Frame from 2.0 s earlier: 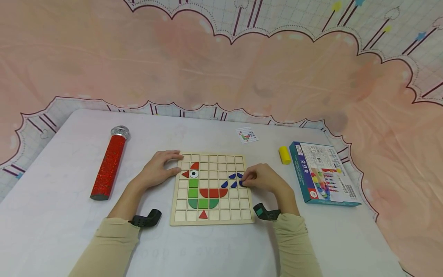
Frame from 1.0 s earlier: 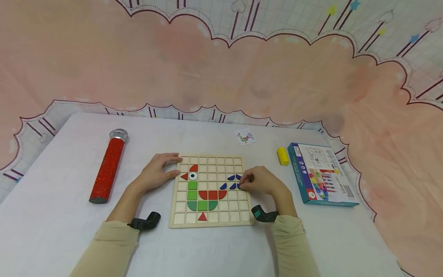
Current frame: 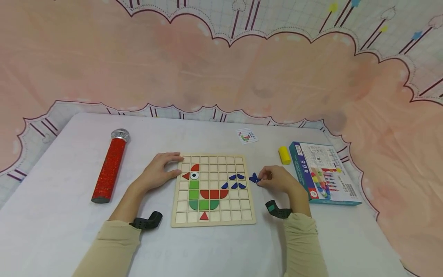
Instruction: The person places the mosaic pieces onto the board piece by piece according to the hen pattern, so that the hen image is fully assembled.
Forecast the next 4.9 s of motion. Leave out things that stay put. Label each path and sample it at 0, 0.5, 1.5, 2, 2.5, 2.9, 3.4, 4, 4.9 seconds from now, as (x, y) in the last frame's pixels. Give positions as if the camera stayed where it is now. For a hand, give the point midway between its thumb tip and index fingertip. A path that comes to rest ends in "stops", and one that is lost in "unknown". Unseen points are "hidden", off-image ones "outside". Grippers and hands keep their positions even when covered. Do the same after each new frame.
blue half-round mosaic piece: (258, 180) (259, 181) (236, 194) stops
blue half-round mosaic piece: (254, 175) (254, 175) (254, 175) (254, 175) (254, 175) (254, 175) (257, 176) (251, 180) (241, 194)
right hand: (254, 181) (253, 182) (232, 192) (230, 193) (231, 193) (250, 176) (251, 177) (242, 183) (235, 195)

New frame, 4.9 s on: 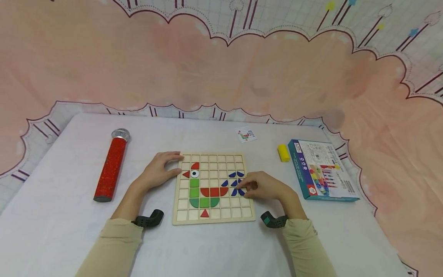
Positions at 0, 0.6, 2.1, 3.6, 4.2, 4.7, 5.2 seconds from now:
blue half-round mosaic piece: (252, 177) (252, 177) (252, 177) (249, 181) (247, 189) (243, 198) (245, 201)
right hand: (235, 193) (237, 191) (250, 177) (242, 183) (241, 191) (237, 199) (239, 202)

